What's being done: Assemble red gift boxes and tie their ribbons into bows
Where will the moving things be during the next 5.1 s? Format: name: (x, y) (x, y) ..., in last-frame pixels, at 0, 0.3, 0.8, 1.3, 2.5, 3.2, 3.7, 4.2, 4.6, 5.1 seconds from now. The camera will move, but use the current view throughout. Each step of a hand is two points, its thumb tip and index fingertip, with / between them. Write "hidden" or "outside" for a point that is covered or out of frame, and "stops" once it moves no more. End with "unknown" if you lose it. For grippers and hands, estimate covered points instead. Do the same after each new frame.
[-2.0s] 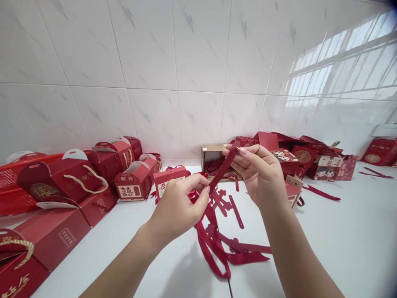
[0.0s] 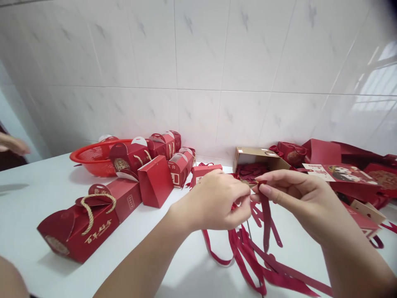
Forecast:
dark red handle strap with gold pin: (267, 217) (263, 215) (274, 203) (293, 221) (277, 237) (271, 204) (297, 221) (293, 219) (250, 187) (260, 207)
red gift box with cartoon couple: (206, 172) (206, 172) (206, 172) (206, 172) (206, 172) hidden hidden hidden (224, 183) (248, 197)
left hand: (244, 201)/(238, 212) (242, 200)/(233, 209) (230, 170)/(230, 189) (252, 183)/(261, 199) (246, 201)/(240, 214) (232, 165)/(225, 183) (243, 168)/(242, 177) unknown
right hand: (260, 192)/(257, 182) (260, 193)/(256, 182) (286, 170)/(286, 162) (300, 180)/(301, 170) (264, 197)/(260, 187) (284, 174)/(287, 163) (311, 175)/(313, 162) (305, 176)/(307, 163) (264, 181)/(265, 175) (272, 180)/(278, 176)

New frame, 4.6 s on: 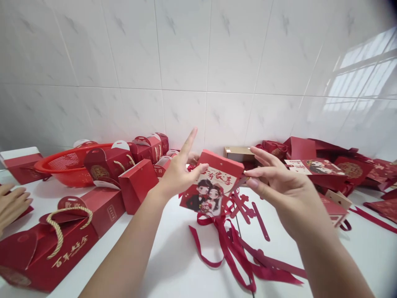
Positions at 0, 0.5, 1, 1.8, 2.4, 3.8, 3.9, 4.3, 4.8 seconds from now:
dark red handle strap with gold pin: (234, 189) (242, 209) (240, 200) (220, 174) (220, 203) (248, 243) (249, 245) (253, 248) (236, 206)
red gift box with cartoon couple: (211, 185) (235, 198) (239, 192) (267, 199) (252, 201) (256, 179) (258, 179) (262, 182) (230, 166)
left hand: (207, 166)/(197, 131) (222, 165)/(220, 158) (228, 178)/(230, 173) (216, 174)/(204, 184) (231, 193)/(246, 187) (253, 227)/(280, 242) (253, 225)/(287, 237) (239, 226)/(270, 180) (225, 188)/(247, 186)
right hand: (247, 182)/(248, 175) (253, 180)/(257, 177) (254, 181)/(256, 176) (262, 182)/(277, 180) (261, 215)/(270, 225) (277, 206)/(277, 230) (279, 208)/(279, 235) (275, 204)/(287, 233) (253, 189)/(239, 180)

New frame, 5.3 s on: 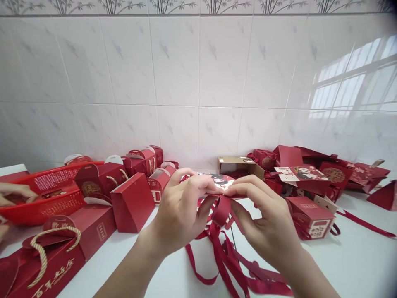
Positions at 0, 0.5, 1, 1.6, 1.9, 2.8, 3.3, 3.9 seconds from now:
dark red handle strap with gold pin: (221, 211) (215, 189) (327, 130) hidden hidden hidden hidden hidden
red gift box with cartoon couple: (217, 184) (218, 218) (288, 133) (318, 181) stops
plain red wedge gift box: (133, 203) (133, 203) (133, 203) (141, 205) (140, 203) (220, 205) (224, 208) (173, 183)
left hand: (210, 195)/(218, 192) (218, 198)/(213, 179) (205, 179)/(197, 162) (149, 178)/(137, 182) (148, 177)/(142, 174) (211, 177)/(192, 167) (212, 173)/(212, 178) (166, 153)/(162, 152)
right hand: (235, 198)/(224, 197) (232, 200)/(225, 196) (305, 155)/(324, 147) (332, 164)/(369, 137) (328, 162)/(348, 143) (229, 183)/(227, 176) (237, 178)/(246, 168) (249, 166)/(246, 161)

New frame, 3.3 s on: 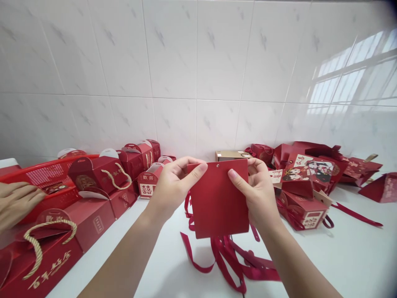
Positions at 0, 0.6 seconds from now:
plain red wedge gift box: (220, 199) (168, 175)
left hand: (208, 165)/(208, 170) (160, 144)/(157, 144)
right hand: (233, 170)/(243, 160) (246, 159)/(243, 154)

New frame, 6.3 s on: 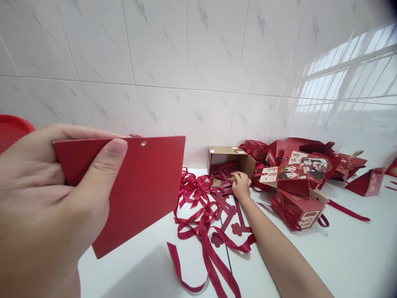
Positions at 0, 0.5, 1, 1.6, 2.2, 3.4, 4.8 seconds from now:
plain red wedge gift box: hidden hidden (177, 194) (179, 204) (196, 201) (168, 226) (198, 202)
second dark red handle strap with gold pin: hidden hidden hidden hidden (225, 167) (212, 244) (234, 195)
right hand: (236, 182)/(230, 175) (229, 181)/(230, 181) (232, 179)/(233, 176) (231, 173)/(233, 171) (224, 162)/(224, 155) (231, 239)/(203, 285) (236, 185)/(234, 181)

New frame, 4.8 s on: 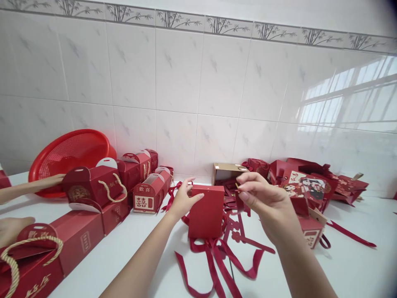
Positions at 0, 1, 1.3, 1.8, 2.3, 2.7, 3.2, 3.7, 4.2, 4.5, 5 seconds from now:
plain red wedge gift box: (207, 212) (226, 211) (231, 208) (233, 203) (242, 201) (225, 212) (236, 208) (238, 208) (236, 200) (235, 202) (240, 203)
second dark red handle strap with gold pin: (239, 200) (230, 209) (237, 209) (227, 205) (206, 190) (201, 204) (215, 218) (220, 222) (234, 235) (236, 237) (236, 247)
left hand: (205, 191)/(197, 177) (219, 189)/(212, 195) (222, 198)/(221, 197) (231, 196)/(209, 180) (200, 190)/(197, 193) (202, 184)/(198, 184) (221, 210)/(237, 210) (223, 215)/(239, 208) (229, 211)/(249, 220) (228, 215)/(246, 209) (227, 219)/(253, 217)
right hand: (241, 193)/(239, 191) (235, 195)/(235, 193) (238, 194)/(252, 175) (239, 192)/(252, 191) (246, 192)/(259, 191) (233, 223)/(243, 220) (237, 221)/(247, 219) (243, 219)/(253, 217) (247, 217)/(248, 209) (251, 218)/(246, 222) (255, 221)/(246, 234)

